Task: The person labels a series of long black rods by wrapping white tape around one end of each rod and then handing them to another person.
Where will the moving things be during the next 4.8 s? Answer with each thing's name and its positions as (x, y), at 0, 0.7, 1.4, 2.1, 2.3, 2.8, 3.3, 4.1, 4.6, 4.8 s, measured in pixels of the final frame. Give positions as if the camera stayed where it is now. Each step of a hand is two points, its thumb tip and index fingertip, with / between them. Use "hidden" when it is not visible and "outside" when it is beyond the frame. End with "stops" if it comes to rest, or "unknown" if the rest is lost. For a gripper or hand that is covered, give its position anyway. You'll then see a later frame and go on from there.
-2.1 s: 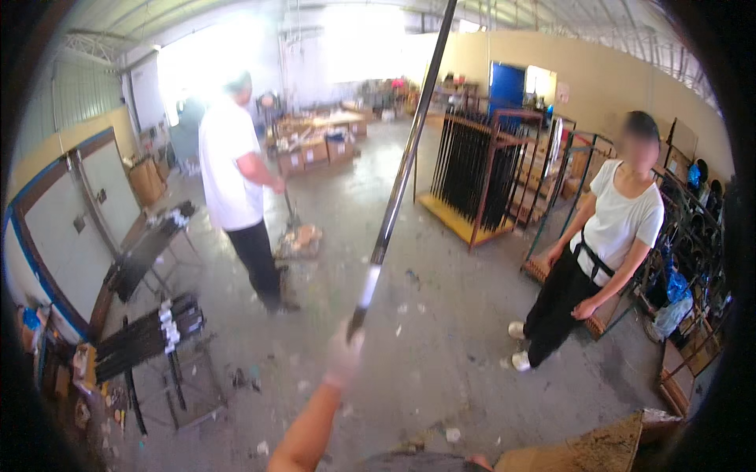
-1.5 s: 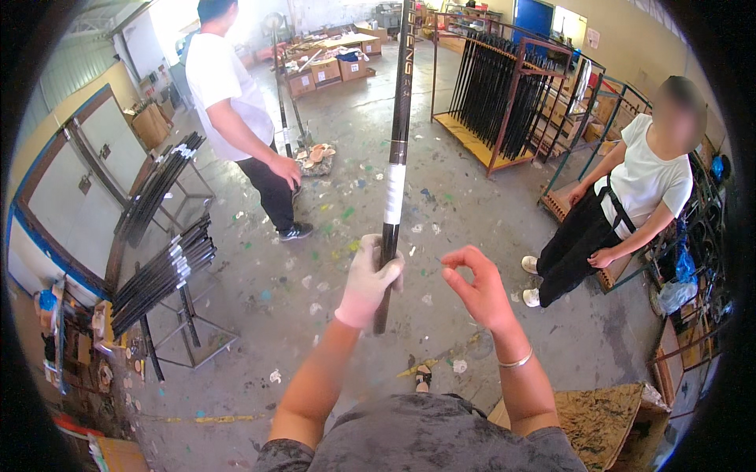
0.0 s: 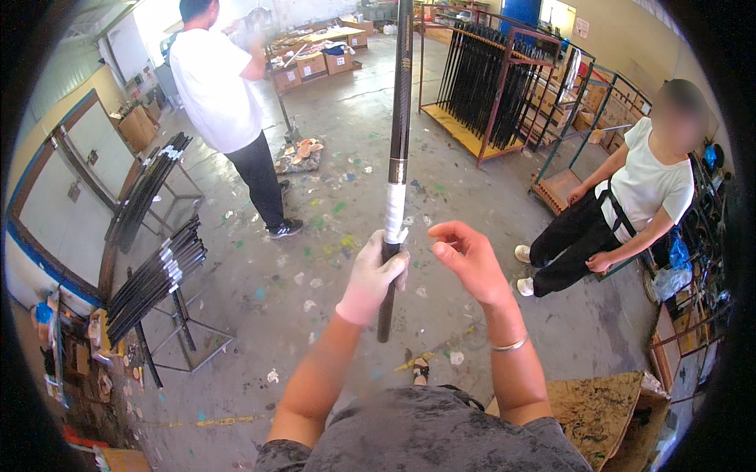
long black rod: (399, 142) (316, 165) (391, 150) (406, 161) (413, 161) (432, 194) (428, 213) (565, 235) (541, 212) (578, 139)
white tape strip: (395, 212) (411, 249) (504, 246) (521, 256) (524, 261) (522, 290) (558, 327) (559, 427) (567, 418) hidden
left hand: (408, 256)/(403, 247) (381, 308)/(379, 290) (403, 260)/(401, 252) (405, 244)/(405, 246) (404, 243)/(406, 245) (415, 258)/(413, 261) (413, 263)/(407, 263) (520, 237)/(522, 239) (553, 212)/(557, 224) (535, 224)/(536, 237)
right hand: (434, 251)/(437, 242) (482, 223)/(486, 222) (622, 275)/(622, 279) (647, 298)/(647, 304) (650, 304)/(650, 309) (636, 340)/(638, 345) (639, 360)/(640, 364) (615, 436)/(620, 437) (631, 425)/(639, 423) (635, 409)/(645, 405)

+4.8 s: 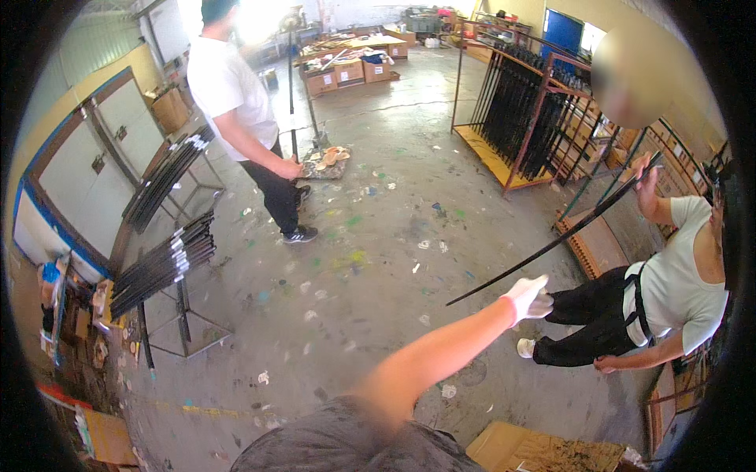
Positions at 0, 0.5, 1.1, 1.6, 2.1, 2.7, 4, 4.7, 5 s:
long black rod: (292, 100) (292, 100) (292, 100) (292, 100) (292, 100) (292, 100) (292, 100) (317, 231) (336, 209)
white tape strip: hidden (211, 99) (211, 99) (211, 99) (211, 99) (211, 99) (211, 99) (253, 242) (270, 227)
left hand: (548, 281)/(546, 294) (329, 359)/(330, 351) (303, 326)/(296, 313) (342, 332)/(338, 316) (318, 405)/(312, 405) (317, 411)/(317, 412) (317, 413)/(315, 414) (232, 241)/(229, 229) (255, 242)/(251, 229)
right hand: outside (489, 428)/(500, 427) (463, 408)/(465, 408) (452, 435)/(454, 436) (450, 409)/(451, 410) (449, 430)/(451, 433) (452, 422)/(451, 427) (459, 418)/(459, 421) (462, 438)/(462, 441)

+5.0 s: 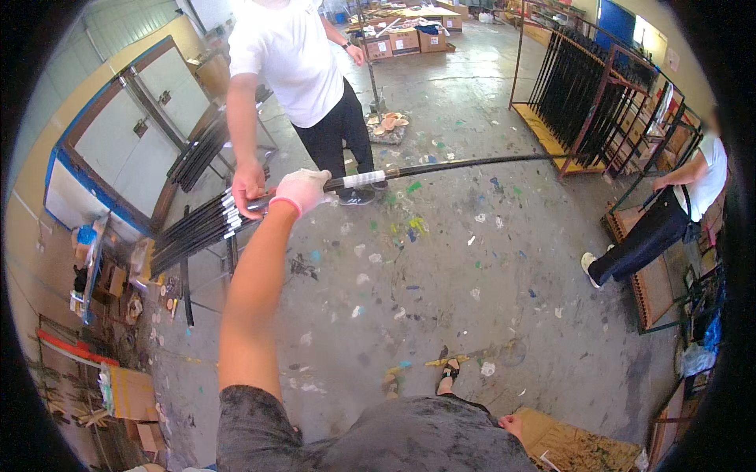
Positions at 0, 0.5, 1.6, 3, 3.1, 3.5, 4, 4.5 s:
long black rod: (413, 170) (521, 189) (501, 206) (468, 156) (469, 156) (462, 155) (455, 156) (454, 158)
white tape strip: (364, 179) (480, 242) (472, 274) (569, 269) (570, 267) (570, 271) (569, 277) (569, 280)
left hand: (331, 197)/(326, 184) (439, 277)/(445, 275) (468, 310)/(470, 294) (455, 261)/(458, 258) (452, 257)/(455, 255) (449, 254)/(451, 250) (446, 250)/(446, 252) (443, 251)/(443, 251)
right hand: (502, 416)/(501, 419) (494, 305)/(496, 292) (500, 309)/(504, 294) (678, 343)/(676, 347) (680, 343)/(679, 348) (683, 349)/(681, 353) (686, 356)/(684, 361) (686, 362)/(684, 368)

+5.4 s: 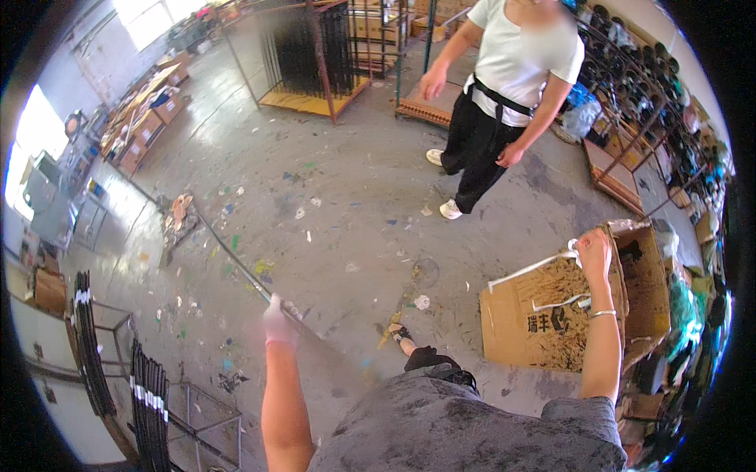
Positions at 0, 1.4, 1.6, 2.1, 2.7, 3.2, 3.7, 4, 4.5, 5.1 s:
long black rod: (250, 278) (414, 77) (414, 77) hidden hidden hidden hidden hidden hidden hidden
white tape strip: (534, 267) (570, 292) (567, 296) (567, 296) hidden hidden hidden hidden hidden hidden
left hand: (277, 292)/(284, 300) (405, 185)/(415, 194) (370, 278)/(377, 283) (342, 374)/(335, 374) (364, 381)/(359, 377) (357, 389)/(355, 384) (353, 395)/(351, 391) (353, 393)/(350, 390) (357, 389)/(353, 386) (368, 388)/(360, 383)
right hand: (580, 244)/(586, 245) (623, 279)/(628, 273) (620, 273)/(625, 264) (440, 295)/(436, 284) (377, 372)/(374, 367) (371, 381)/(367, 378) (367, 388)/(361, 384) (362, 388)/(361, 385) (364, 386)/(362, 384) (371, 386)/(370, 384)

